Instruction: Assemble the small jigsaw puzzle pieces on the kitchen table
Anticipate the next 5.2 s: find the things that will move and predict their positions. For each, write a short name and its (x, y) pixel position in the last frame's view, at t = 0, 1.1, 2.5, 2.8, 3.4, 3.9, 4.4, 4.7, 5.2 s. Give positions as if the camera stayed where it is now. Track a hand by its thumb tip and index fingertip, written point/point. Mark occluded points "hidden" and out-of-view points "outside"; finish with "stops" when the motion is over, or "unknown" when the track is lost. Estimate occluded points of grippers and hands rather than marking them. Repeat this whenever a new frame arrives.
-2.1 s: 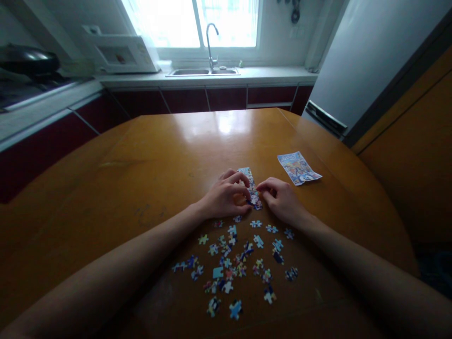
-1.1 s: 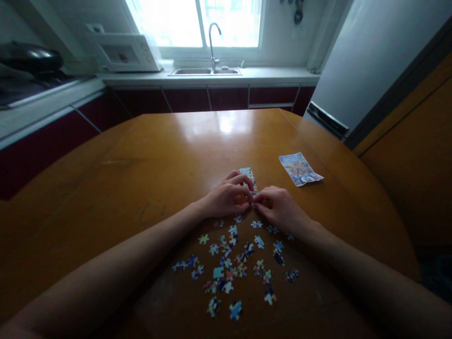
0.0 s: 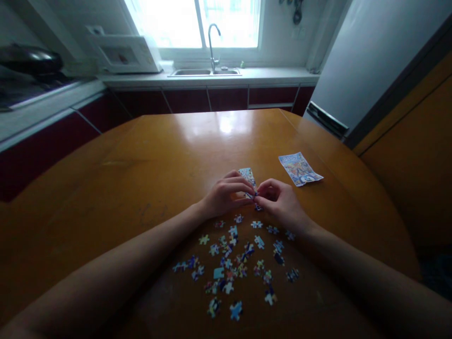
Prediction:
left hand: (254, 202)/(255, 198) (249, 205)/(254, 207) (249, 204)/(256, 204) (248, 205)/(255, 204) (249, 205)/(255, 205) (250, 205)/(256, 205) (247, 197)/(245, 206) stops
right hand: (254, 198)/(258, 194) (264, 197)/(257, 204) (264, 197)/(257, 204) (264, 198)/(257, 203) (265, 203)/(257, 209) (264, 201)/(254, 207) stops

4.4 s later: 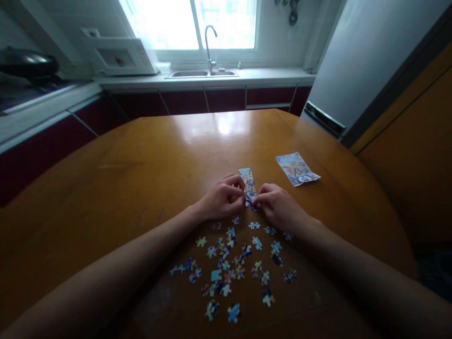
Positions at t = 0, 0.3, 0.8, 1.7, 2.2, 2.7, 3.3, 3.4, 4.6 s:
left hand: (244, 198)/(242, 207) (245, 200)/(242, 209) (245, 200)/(245, 208) (244, 193)/(247, 200) (246, 198)/(247, 205) (245, 200)/(248, 208) (245, 196)/(247, 202) (245, 195)/(246, 202) (242, 187)/(245, 194)
right hand: (260, 203)/(252, 210) (260, 203)/(252, 209) (259, 204)/(251, 210) (260, 202)/(257, 203) (259, 200)/(258, 204) (260, 202)/(257, 204) (260, 201)/(258, 203) (260, 201)/(258, 203) (238, 242)/(229, 246)

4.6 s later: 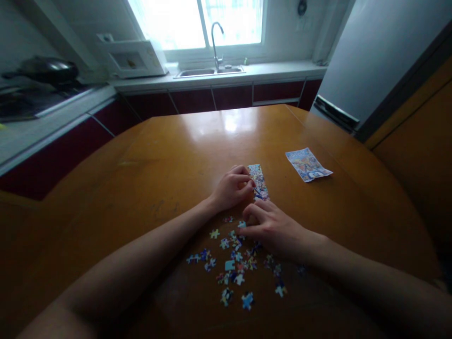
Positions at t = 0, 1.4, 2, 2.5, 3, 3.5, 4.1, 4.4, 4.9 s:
navy and pale yellow puzzle piece: (280, 288) (280, 288) (271, 242) (264, 210) (264, 191) (261, 199) stops
left hand: (252, 182)/(255, 189) (253, 182)/(255, 188) (252, 182)/(255, 188) (254, 181)/(257, 185) (263, 196)/(262, 192) (260, 202)/(263, 203) (257, 205)/(263, 207) stops
right hand: (250, 235)/(240, 238) (274, 214)/(271, 219) (275, 293)/(277, 294) (268, 215)/(265, 217) (260, 193)/(265, 191) (270, 182)/(269, 189) (268, 190)/(265, 193) (271, 195)/(265, 197) (271, 195)/(264, 198)

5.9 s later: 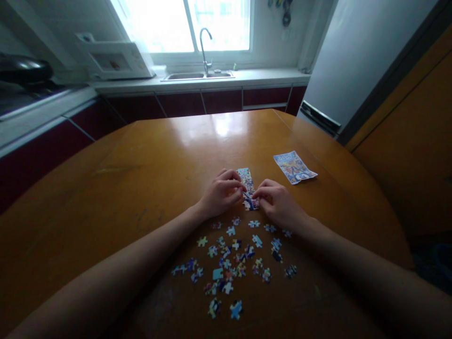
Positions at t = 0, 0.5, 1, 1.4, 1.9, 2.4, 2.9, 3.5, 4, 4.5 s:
light blue puzzle piece: (231, 231) (231, 231) (231, 231) (231, 231) (231, 231) (231, 231) (231, 231) (231, 231) (230, 230) (240, 216)
left hand: (243, 189)/(247, 193) (248, 197)/(250, 190) (249, 201)/(251, 191) (237, 183)/(239, 185) (244, 191)/(248, 181) (247, 195)/(250, 184) (232, 175)/(236, 173) (232, 179)/(236, 175) (231, 179)/(236, 175) (236, 181)/(240, 179)
right hand: (259, 199)/(252, 202) (251, 205)/(250, 200) (253, 205)/(252, 202) (254, 204)/(252, 202) (254, 204)/(250, 198) (254, 209)/(252, 202) (264, 191)/(258, 192) (263, 192)/(259, 193) (234, 231)/(234, 232) (243, 214)/(241, 219)

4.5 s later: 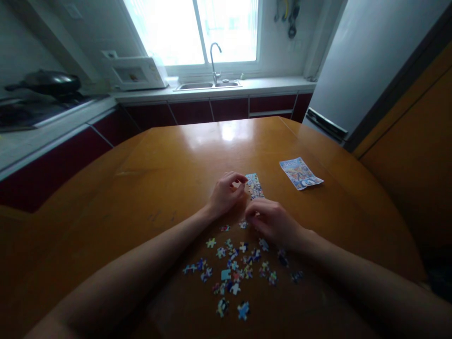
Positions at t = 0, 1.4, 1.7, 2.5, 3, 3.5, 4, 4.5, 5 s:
light blue puzzle piece: (247, 218) (258, 193) (252, 185) (242, 175) stops
left hand: (243, 185)/(247, 183) (255, 200)/(259, 199) (252, 188)/(254, 188) (241, 175)/(242, 176) (243, 178)/(243, 178) (243, 178)/(244, 180) (242, 179)/(246, 179) (240, 180)/(246, 181) (236, 178)/(242, 175)
right hand: (251, 217)/(249, 221) (258, 195)/(260, 195) (267, 191)/(263, 191) (273, 188)/(266, 186) (261, 176)/(252, 175) (257, 179)/(248, 178) stops

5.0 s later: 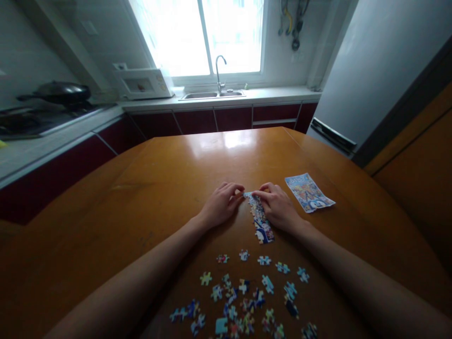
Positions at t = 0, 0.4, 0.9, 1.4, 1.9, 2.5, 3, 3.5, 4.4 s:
right hand: (259, 198)/(252, 196) (259, 197)/(252, 196) (256, 196)/(252, 196) (258, 195)/(253, 196) (258, 196)/(252, 196) (265, 186)/(259, 182) (265, 186)/(260, 185) stops

